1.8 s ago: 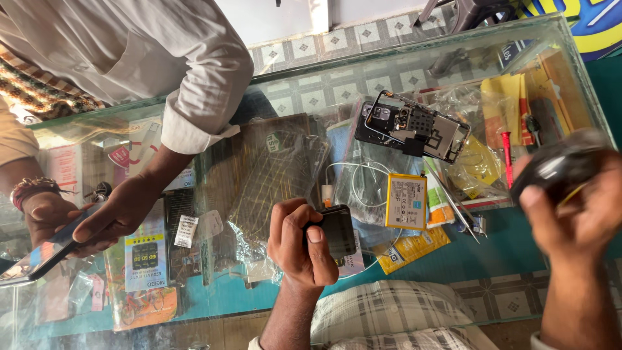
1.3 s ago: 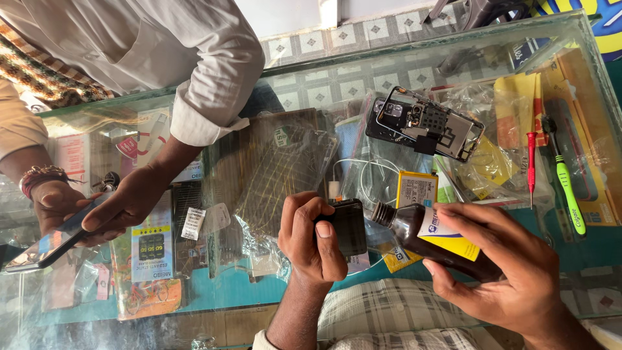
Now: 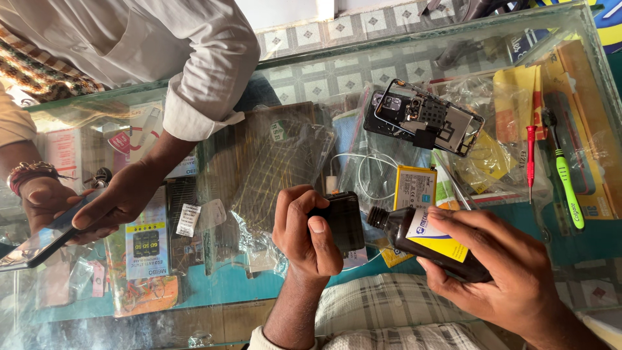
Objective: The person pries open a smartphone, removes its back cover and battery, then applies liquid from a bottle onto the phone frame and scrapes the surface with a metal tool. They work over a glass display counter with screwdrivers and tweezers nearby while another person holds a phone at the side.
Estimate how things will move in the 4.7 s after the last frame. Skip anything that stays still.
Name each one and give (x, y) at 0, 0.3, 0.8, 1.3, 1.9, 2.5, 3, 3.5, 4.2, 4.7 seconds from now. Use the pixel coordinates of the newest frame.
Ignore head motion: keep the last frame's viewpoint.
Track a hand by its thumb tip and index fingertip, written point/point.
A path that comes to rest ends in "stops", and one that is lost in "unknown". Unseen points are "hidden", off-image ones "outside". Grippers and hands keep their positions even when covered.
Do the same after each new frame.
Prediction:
dark brown bottle with yellow-white label: (433, 240) (431, 242) (423, 256) (420, 267) (414, 272) (386, 274) (394, 269) (431, 257) (479, 240) (598, 161)
smartphone frame (chassis): (337, 224) (336, 224) (335, 223) (332, 220) (331, 218) (329, 215) (328, 214) (331, 216) (345, 229) (343, 230)
black phone screen panel with silver back: (340, 222) (339, 222) (338, 222) (335, 218) (334, 216) (332, 213) (331, 212) (334, 214) (347, 222) (346, 222)
left hand: (315, 213)/(322, 199) (314, 214)/(320, 198) (310, 211)/(317, 197) (301, 208)/(311, 193) (296, 208)/(309, 192) (295, 204)/(309, 187) (293, 201)/(306, 184) (315, 202)/(311, 189) (368, 221)/(337, 218) (378, 218)/(333, 218)
right hand: (427, 259)/(437, 212) (425, 263)/(433, 218) (417, 276)/(422, 231) (416, 288)/(418, 243) (409, 294)/(411, 251) (383, 295)/(382, 254) (392, 290)/(392, 246) (425, 279)/(430, 230) (467, 260)/(489, 208) (598, 173)/(614, 162)

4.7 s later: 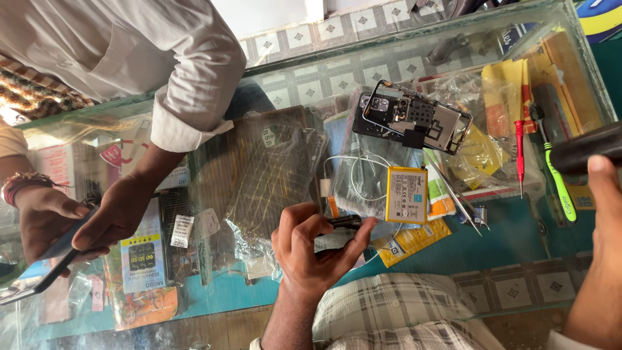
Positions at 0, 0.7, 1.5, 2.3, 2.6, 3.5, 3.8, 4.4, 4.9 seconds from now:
metal tweezers: (457, 199) (457, 199) (521, 192) (470, 281) (468, 263) (431, 240) (418, 232) (422, 240) (421, 237)
smartphone frame (chassis): (337, 233) (333, 238) (343, 240) (349, 243) (348, 244) (324, 238) (321, 233) stops
black phone screen panel with silver back: (339, 226) (335, 232) (345, 235) (351, 238) (350, 239) (331, 236) (328, 230) stops
left hand: (372, 220)/(326, 222) (360, 221)/(323, 232) (369, 226)/(330, 238) (382, 236)/(337, 238) (375, 236)/(337, 241) (338, 217)/(299, 223) (312, 201)/(286, 214) (297, 195)/(281, 208) (296, 202)/(283, 211)
right hand: (591, 163)/(606, 151) (597, 144)/(606, 137) (488, 217)/(501, 194) (419, 263)/(422, 251) (413, 257)/(416, 244) (387, 247)/(390, 238) (386, 247)/(388, 239) (391, 252)/(393, 245) (395, 254)/(394, 242)

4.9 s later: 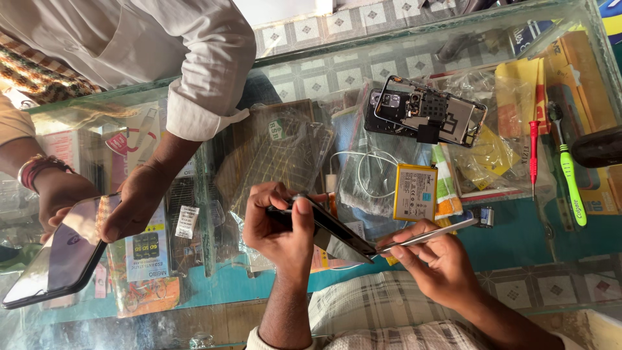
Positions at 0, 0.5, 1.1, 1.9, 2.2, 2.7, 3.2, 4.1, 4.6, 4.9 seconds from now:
metal tweezers: (428, 236) (513, 264) (480, 280) (465, 300) (410, 288) (440, 301) (480, 198) (468, 191) (457, 189) (476, 198)
smartphone frame (chassis): (325, 228) (375, 269) (378, 265) (381, 269) (386, 271) (385, 265) (370, 259) (374, 265) (369, 259) (360, 246)
black phone screen panel with silver back: (329, 224) (378, 262) (382, 259) (386, 265) (389, 268) (394, 262) (381, 259) (383, 266) (378, 259) (365, 239)
left hand: (302, 197)/(288, 205) (420, 282)/(346, 249) (418, 283)/(349, 239) (413, 297)/(357, 248) (410, 305)/(375, 258) (396, 287)/(384, 213) (371, 267)/(380, 215) (370, 275)/(386, 226) (360, 269)/(382, 227) (347, 233)/(337, 220)
right hand: (399, 252)/(399, 241) (471, 263)/(482, 250) (417, 267)/(421, 259) (403, 271)/(409, 264) (405, 294)/(408, 292) (414, 273)/(416, 271) (437, 223)/(446, 204) (435, 219)/(442, 202) (433, 210)/(436, 195) (443, 209)/(455, 193)

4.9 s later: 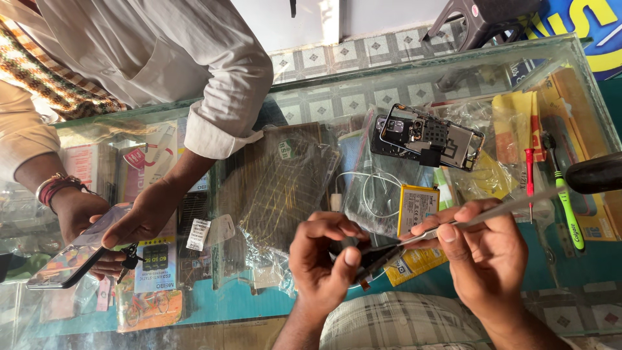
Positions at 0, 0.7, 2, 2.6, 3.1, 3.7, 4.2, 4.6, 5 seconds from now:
metal tweezers: (476, 219) (471, 229) (478, 268) (478, 277) (482, 281) (474, 294) (495, 286) (484, 280) (479, 306)
black phone screen panel with silver back: (370, 256) (364, 248) stops
left hand: (354, 249)/(343, 236) (410, 316)/(352, 249) (400, 266)/(371, 258) (398, 276)/(375, 257) (394, 281)/(374, 258) (395, 278)/(374, 259) (395, 282)/(376, 260) (393, 280)/(381, 259) (394, 293)/(376, 266)
right hand: (445, 229)/(456, 214) (435, 240)/(445, 222) (431, 271)/(440, 256) (431, 268)/(439, 264) (433, 271)/(442, 267) (428, 284)/(441, 278) (445, 280)/(455, 272) (437, 275)/(447, 272) (436, 286)/(444, 282)

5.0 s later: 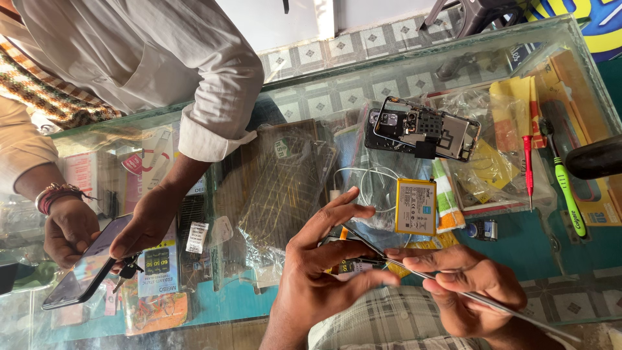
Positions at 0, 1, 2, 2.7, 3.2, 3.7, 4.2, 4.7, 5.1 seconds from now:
dark brown bottle with yellow-white label: (595, 159) (595, 159) (432, 241) (386, 249) (388, 249) (400, 246) (415, 247) (427, 246) (434, 247)
metal tweezers: (478, 298) (493, 211) (485, 189) stops
smartphone frame (chassis): (359, 260) (339, 243) (342, 237) (337, 235) (338, 235) (339, 236) (342, 237) stops
black phone screen panel with silver back: (363, 241) (344, 235) (345, 230) (342, 227) (343, 227) (342, 229) (345, 229) stops
left hand: (393, 288)/(373, 261) (336, 266)/(323, 258) (308, 248)/(315, 253) (317, 246)/(320, 250) (316, 246)/(321, 251) (313, 246)/(319, 250) (331, 262)/(323, 247) (330, 254)/(323, 248) (326, 252)/(323, 246)
right hand: (437, 279)/(444, 275) (488, 222)/(513, 213) (442, 257)/(430, 215) (424, 266)/(391, 233) (425, 266)/(390, 234) (435, 260)/(406, 232) (438, 260)/(417, 235) (451, 260)/(431, 234) (454, 264)/(435, 234)

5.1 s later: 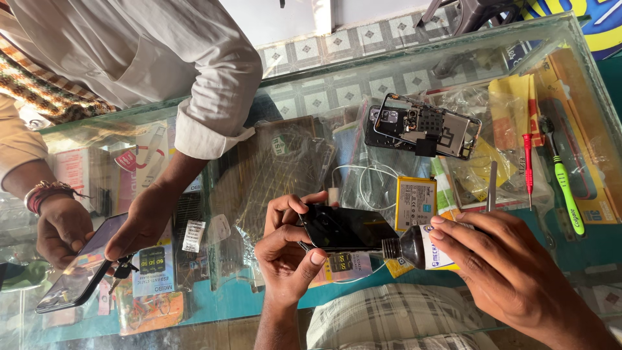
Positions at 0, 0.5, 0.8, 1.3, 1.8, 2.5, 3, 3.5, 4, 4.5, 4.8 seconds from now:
dark brown bottle with yellow-white label: (437, 247) (459, 245) (472, 244) (542, 191) (598, 147) stops
smartphone frame (chassis): (345, 236) (347, 238) (347, 238) (351, 243) (349, 237) (353, 244) (358, 257) (371, 271) (377, 249) (388, 258) (358, 243)
black phone screen panel with silver back: (348, 228) (349, 227) (350, 225) (349, 224) (352, 215) (372, 212) (411, 185) (386, 206) (373, 215) (407, 207) (420, 213)
left hand: (326, 251)/(323, 245) (321, 249)/(321, 243) (318, 244)/(320, 242) (315, 245)/(319, 243) (314, 249)/(321, 225) (307, 250)/(316, 242) (313, 234)/(318, 237) (315, 227)/(329, 235) (307, 213)/(325, 225) (331, 222)/(338, 218) (293, 220)/(301, 214)
right hand: (453, 262)/(434, 233) (479, 267)/(457, 231) (490, 269)/(472, 230) unknown

